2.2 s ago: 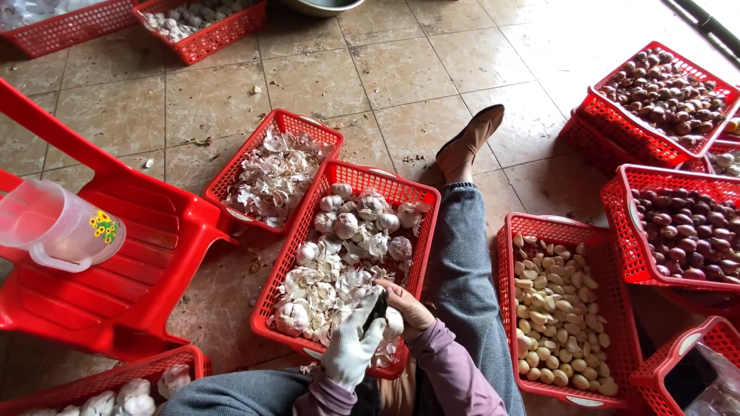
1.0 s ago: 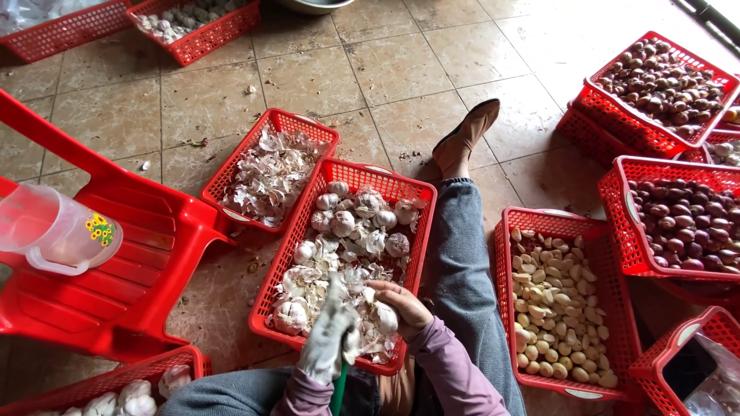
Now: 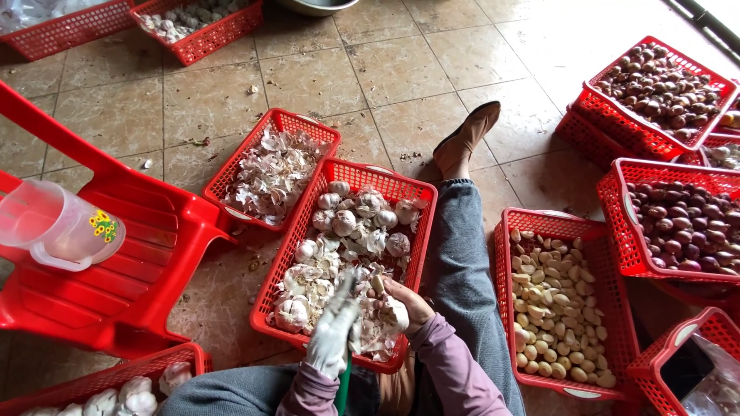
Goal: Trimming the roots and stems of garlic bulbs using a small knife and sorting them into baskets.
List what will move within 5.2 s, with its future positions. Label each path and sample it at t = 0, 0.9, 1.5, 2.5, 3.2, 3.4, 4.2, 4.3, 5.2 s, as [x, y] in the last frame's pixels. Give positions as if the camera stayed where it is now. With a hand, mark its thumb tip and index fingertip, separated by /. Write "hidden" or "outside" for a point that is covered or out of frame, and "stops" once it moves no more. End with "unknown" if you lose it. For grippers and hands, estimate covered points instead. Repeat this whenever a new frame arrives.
small green-handled knife: [348, 347] [360, 321] [345, 329] [355, 338] stops
white garlic bulb: [392, 312] [393, 316] [448, 292] [372, 290] [368, 285] [367, 286] [381, 315] [383, 314] [391, 317]
pale garlic clove: [377, 283] [376, 286] [501, 265] hidden hidden hidden hidden hidden hidden
left hand: [354, 304]/[349, 273] [369, 312]/[362, 283] [349, 305]/[342, 275] [356, 302]/[344, 272] [379, 355]/[378, 325] [369, 357]/[376, 333] [353, 310]/[363, 292] [358, 313]/[364, 286] [361, 311]/[370, 297]
right hand: [387, 286]/[374, 279] [383, 293]/[371, 286] [465, 259]/[461, 247] [380, 295]/[370, 272] [372, 293]/[374, 281] [371, 291]/[372, 277] [372, 300]/[363, 280] [375, 293]/[367, 284] [382, 297]/[373, 294]

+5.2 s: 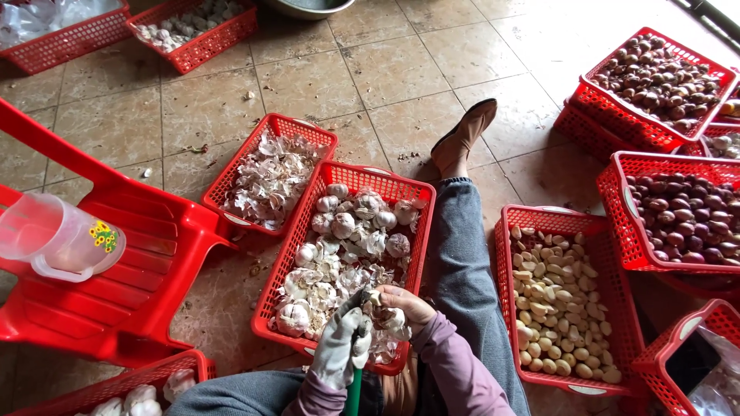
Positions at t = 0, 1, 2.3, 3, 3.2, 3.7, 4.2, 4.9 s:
small green-handled knife: [357, 344] [325, 342] [364, 334] [367, 322] [360, 321] [373, 326] [365, 338] [361, 342]
pale garlic clove: [375, 297] [384, 288] [377, 290] [379, 289] [376, 291] [381, 294] [379, 293] [390, 283]
left hand: [360, 312]/[368, 298] [323, 309]/[334, 323] [374, 324]/[370, 285] [374, 322]/[371, 291] [368, 317]/[361, 284] [380, 330]/[377, 289] [369, 319]/[367, 286] [368, 317]/[365, 284]
right hand: [381, 298]/[373, 295] [390, 283]/[376, 283] [383, 300]/[374, 282] [385, 298]/[375, 283] [385, 298]/[376, 283] [390, 309]/[379, 287] [379, 305]/[376, 282] [398, 292]/[392, 274]

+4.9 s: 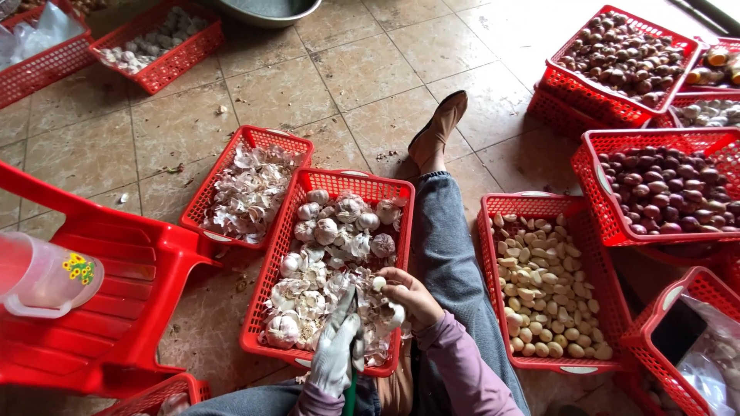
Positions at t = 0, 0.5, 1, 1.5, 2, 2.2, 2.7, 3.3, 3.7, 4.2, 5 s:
small green-handled knife: [353, 344] [354, 343] [354, 343] [353, 345] [350, 345] [355, 346] [353, 345] [360, 355] [356, 349] [331, 349] [346, 351]
white garlic bulb: [392, 312] [388, 318] [390, 325] [394, 325] [425, 286] [386, 277] [367, 287] [363, 292] [361, 294] [365, 291] [359, 297]
pale garlic clove: [378, 283] [371, 294] [369, 297] [369, 301] hidden hidden hidden hidden hidden hidden hidden
left hand: [357, 319]/[352, 286] [351, 315]/[354, 288] [351, 311]/[353, 284] [352, 312]/[351, 286] [350, 315]/[345, 287] [362, 320]/[359, 286] [353, 316]/[345, 281] [362, 323]/[364, 291] [351, 318]/[353, 288] [325, 314]/[311, 282] [341, 309]/[342, 299]
right hand: [386, 291]/[379, 274] [378, 300]/[372, 286] [377, 305]/[368, 292] [378, 306]/[367, 295] [443, 260]/[426, 250] [404, 282]/[390, 258] [375, 299]/[373, 271] [366, 297]/[368, 280] [366, 298]/[363, 280] [378, 285]/[374, 279] [365, 296]/[364, 278]

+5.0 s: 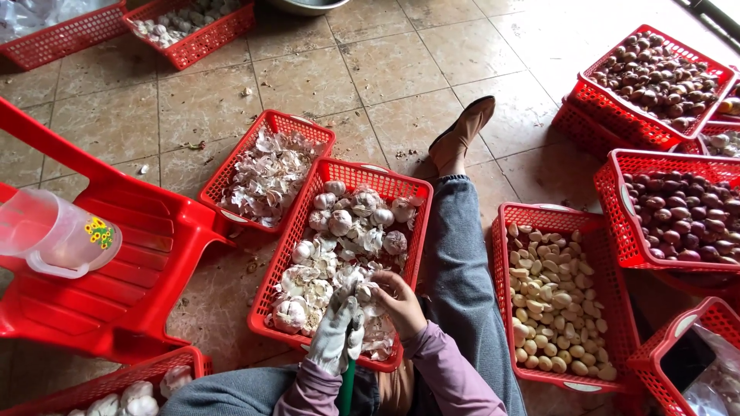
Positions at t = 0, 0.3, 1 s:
left hand: [348, 302]/[350, 292] [360, 312]/[359, 295] [355, 309]/[356, 297]

